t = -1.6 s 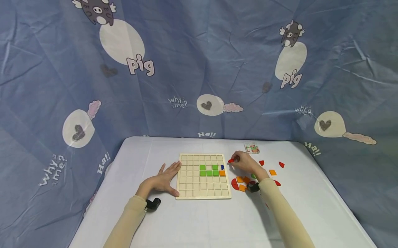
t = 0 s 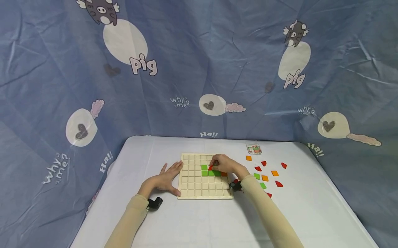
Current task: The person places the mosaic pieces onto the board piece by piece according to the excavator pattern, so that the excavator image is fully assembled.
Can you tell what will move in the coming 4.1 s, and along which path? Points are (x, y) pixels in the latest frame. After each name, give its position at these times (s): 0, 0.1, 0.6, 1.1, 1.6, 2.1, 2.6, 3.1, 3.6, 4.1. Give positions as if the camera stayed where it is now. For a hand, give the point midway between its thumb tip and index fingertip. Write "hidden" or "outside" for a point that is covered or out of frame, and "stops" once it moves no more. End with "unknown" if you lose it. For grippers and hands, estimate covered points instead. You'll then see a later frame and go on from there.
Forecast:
right hand: (207, 168) (207, 167) (208, 166) (240, 162) (222, 167) (211, 167) (213, 168) (229, 160) (254, 168) (252, 166)

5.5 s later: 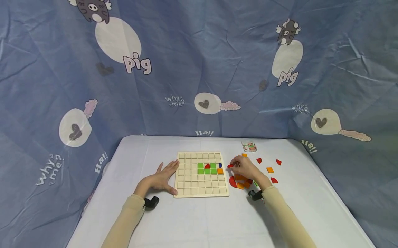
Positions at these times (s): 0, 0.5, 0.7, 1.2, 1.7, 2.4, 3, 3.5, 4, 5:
red quarter-circle tile: (230, 166) (202, 177) stops
orange square tile: (244, 156) (244, 156) (244, 156) (244, 156) (244, 156) (244, 155) (244, 156) (232, 158) (210, 175) (208, 177)
right hand: (227, 167) (198, 178) (197, 178) (197, 178) (198, 177) (239, 155) (240, 157) (228, 159) (206, 176) (206, 176)

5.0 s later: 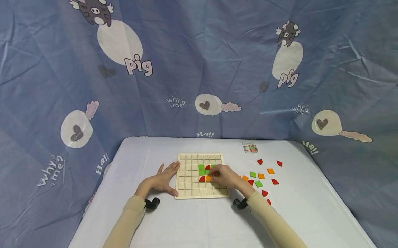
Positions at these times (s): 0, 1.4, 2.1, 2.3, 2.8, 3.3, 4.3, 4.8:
orange square tile: (261, 176) (261, 176) (232, 176) (221, 178) (216, 178) stops
right hand: (206, 177) (257, 177) (228, 177) (218, 179) (212, 178) (213, 176) (256, 163) (252, 162)

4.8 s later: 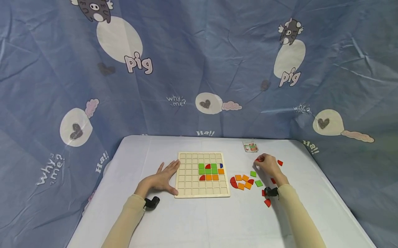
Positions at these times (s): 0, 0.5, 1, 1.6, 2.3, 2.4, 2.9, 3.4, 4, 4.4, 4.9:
red quarter-circle tile: (259, 160) (232, 170) (222, 177) stops
red quarter-circle tile: (273, 180) (273, 180) (273, 180) (273, 180) (273, 180) (273, 180) (273, 180) (275, 182) (273, 181) (271, 179) (265, 176)
right hand: (252, 162) (226, 171) (217, 177) (217, 177) (250, 172) (254, 171) (268, 172) (270, 177) (268, 180) (267, 177) (258, 177)

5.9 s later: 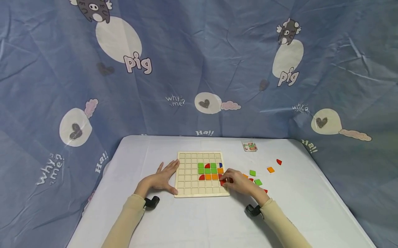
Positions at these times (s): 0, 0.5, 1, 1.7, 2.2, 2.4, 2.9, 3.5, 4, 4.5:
orange square tile: (271, 169) (271, 169) (271, 169) (271, 169) (271, 169) (271, 169) (271, 169) (271, 170) (271, 170) (262, 168)
right hand: (217, 183) (219, 183) (217, 184) (218, 183) (217, 183) (216, 184) (218, 183) (255, 169) (268, 172) (257, 170)

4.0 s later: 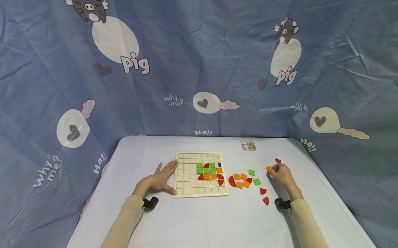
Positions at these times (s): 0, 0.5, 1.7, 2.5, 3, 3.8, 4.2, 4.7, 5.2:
orange square tile: (269, 169) (261, 167) (214, 183) stops
orange square tile: (243, 176) (243, 176) (243, 176) (243, 176) (243, 176) (211, 181) (207, 183) stops
right hand: (266, 171) (256, 169) (210, 184) (238, 175) (238, 176) (206, 181) (202, 184) (202, 184) (217, 178)

